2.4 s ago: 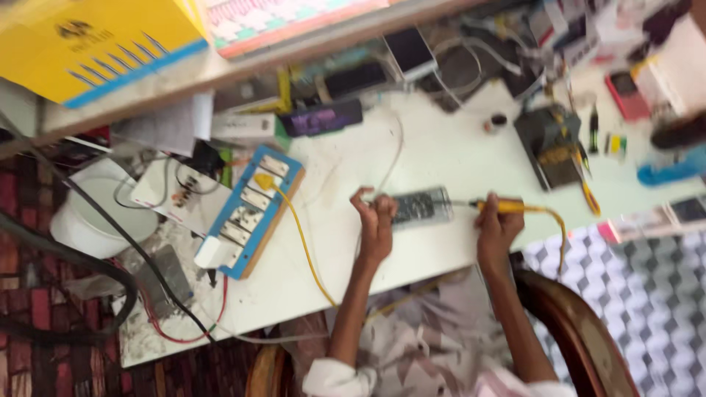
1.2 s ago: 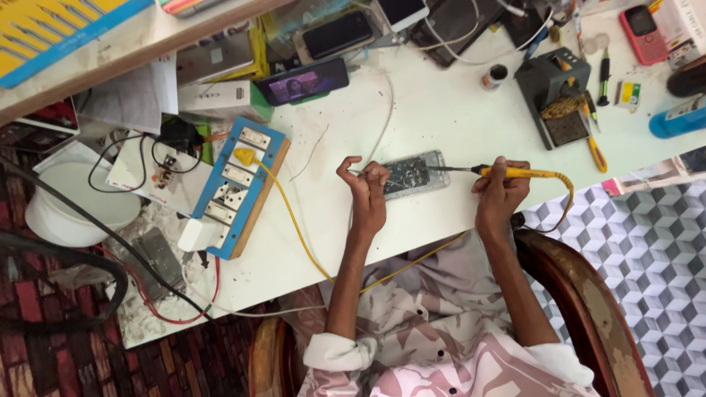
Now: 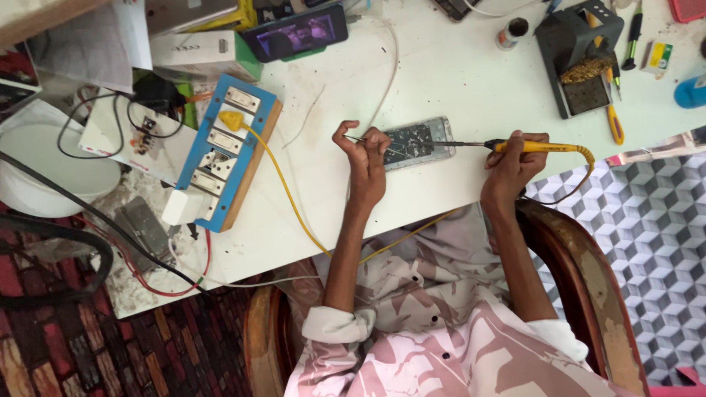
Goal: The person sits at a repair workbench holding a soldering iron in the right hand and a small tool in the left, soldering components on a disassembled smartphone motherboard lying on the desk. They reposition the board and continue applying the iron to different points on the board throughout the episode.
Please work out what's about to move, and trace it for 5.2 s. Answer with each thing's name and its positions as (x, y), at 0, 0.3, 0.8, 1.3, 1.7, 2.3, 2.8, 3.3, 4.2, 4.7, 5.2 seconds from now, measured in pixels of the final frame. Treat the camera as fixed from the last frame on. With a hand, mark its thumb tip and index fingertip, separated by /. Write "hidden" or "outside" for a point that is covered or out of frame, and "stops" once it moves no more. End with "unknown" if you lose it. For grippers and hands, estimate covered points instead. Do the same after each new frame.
yellow soldering iron: (511, 146) (506, 144) (510, 146) (511, 135) (509, 139) (509, 147) (504, 144) (511, 148) (504, 143) (521, 144) (525, 142)
right hand: (518, 131)/(517, 141) (512, 129)/(512, 139) (514, 132)/(515, 142) (512, 118)/(519, 130) (516, 120)/(517, 135) (520, 132)/(512, 144) (517, 127)/(510, 140) (523, 131)/(515, 144) (514, 128)/(509, 141) (539, 131)/(528, 143) (540, 128)/(536, 134)

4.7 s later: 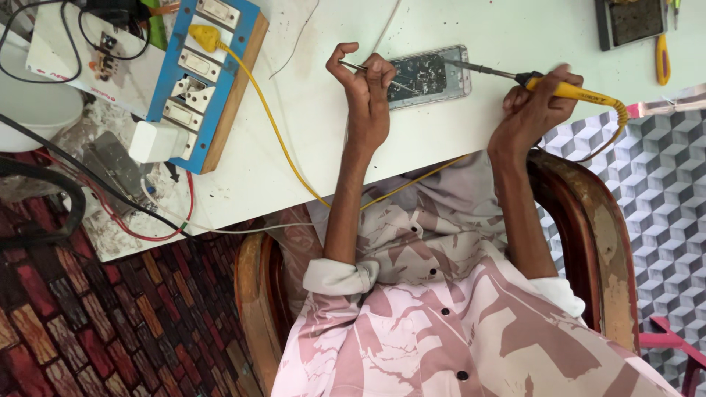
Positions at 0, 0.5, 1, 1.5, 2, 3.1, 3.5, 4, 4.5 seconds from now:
right hand: (566, 70)/(549, 84) (567, 66)/(561, 74) (565, 71)/(565, 71) (563, 77)/(554, 90) (571, 74)/(560, 84) (564, 67)/(558, 76) (562, 70)/(555, 80) (569, 70)/(560, 78) (568, 69)/(562, 71)

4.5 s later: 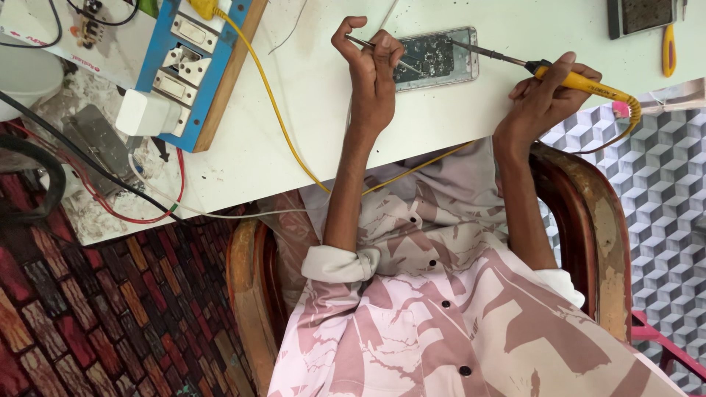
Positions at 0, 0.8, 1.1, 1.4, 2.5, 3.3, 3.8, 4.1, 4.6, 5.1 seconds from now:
yellow soldering iron: (552, 75) (554, 76) (554, 76) (551, 75) (555, 75) (551, 74) (553, 76) (555, 76) (542, 79) (535, 81)
left hand: (383, 40)/(372, 22) (382, 44)/(372, 27) (383, 43)/(373, 25) (384, 43)/(373, 24) (382, 43)/(372, 25) (384, 44)/(373, 26) (380, 43)/(371, 34) (382, 45)/(370, 40) (376, 45)/(364, 44) (375, 48)/(363, 47)
right hand: (571, 60)/(564, 62) (577, 62)/(563, 73) (577, 64)/(564, 71) (572, 61)/(563, 66) (577, 61)/(563, 67) (573, 58)/(562, 64) (576, 63)/(564, 70) (580, 62)/(565, 70) (561, 59)/(549, 76) (551, 63)/(545, 77)

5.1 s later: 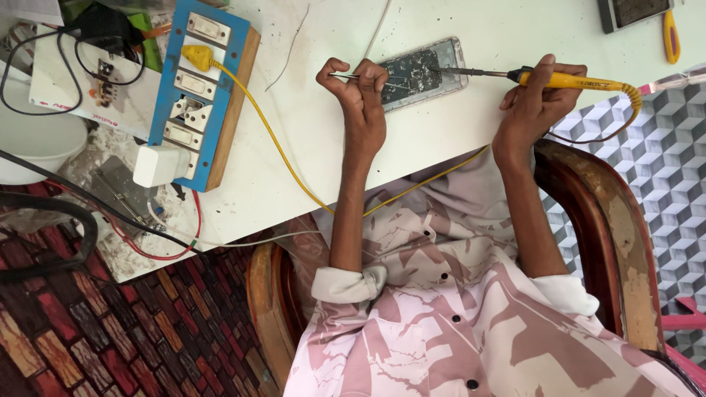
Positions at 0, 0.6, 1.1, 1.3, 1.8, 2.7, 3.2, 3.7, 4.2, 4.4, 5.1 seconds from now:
yellow soldering iron: (536, 78) (532, 82) (530, 80) (532, 76) (533, 69) (528, 69) (521, 70) (527, 76) stops
metal tweezers: (368, 81) (367, 81) (369, 80) (370, 78) (373, 78) (369, 74) (356, 68) (358, 73) (365, 75) (370, 71) (383, 80)
left hand: (368, 68)/(357, 68) (366, 69)/(354, 71) (368, 67)/(357, 67) (369, 66)/(358, 65) (372, 66)/(362, 65) (367, 60)/(358, 55) (354, 50)/(343, 42) (349, 52)/(341, 46) (347, 54)/(342, 44) (355, 48)/(348, 34) (386, 107)/(378, 74)
right hand: (551, 59)/(546, 73) (546, 61)/(538, 76) (544, 62)/(538, 74) (547, 57)/(539, 73) (547, 50)/(541, 65) (540, 49)/(535, 63) (533, 50)/(532, 63) (540, 56)/(536, 70) (547, 66)/(547, 72) (549, 64)/(543, 78) (544, 58)/(540, 75)

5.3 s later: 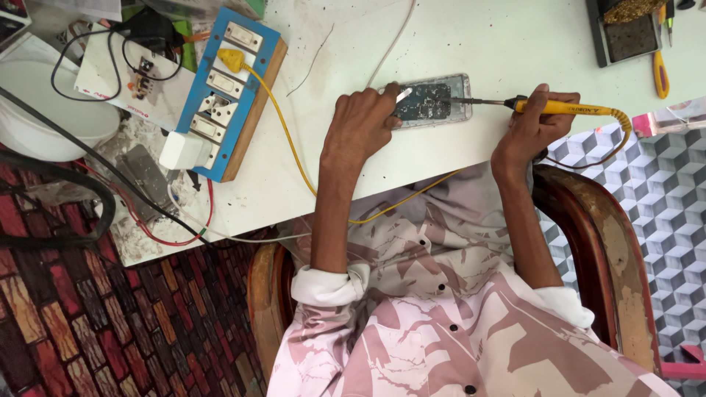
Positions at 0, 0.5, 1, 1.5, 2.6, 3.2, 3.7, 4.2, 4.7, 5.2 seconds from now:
metal tweezers: (398, 97) (387, 79) (399, 85) (388, 85) (384, 97) (386, 94) (389, 96) stops
left hand: (396, 120)/(392, 87) (399, 91)/(392, 66) (390, 67)/(387, 46) (386, 68)/(381, 45) (382, 85)/(373, 61) (385, 82)/(381, 79) (387, 84)/(384, 78) (382, 92)/(383, 87) (382, 91)/(382, 91) (384, 86)/(382, 87)

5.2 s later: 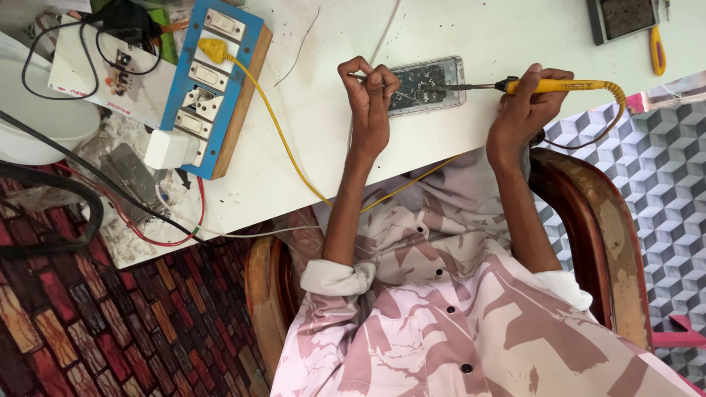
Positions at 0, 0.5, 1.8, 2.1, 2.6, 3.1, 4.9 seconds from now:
yellow soldering iron: (522, 85) (561, 76) (652, 109) (701, 40) outside outside hidden
right hand: (538, 66)/(534, 75) (584, 70)/(564, 71) (665, 98)/(643, 102) outside/(694, 58) outside/(676, 12) outside/(697, 34) outside

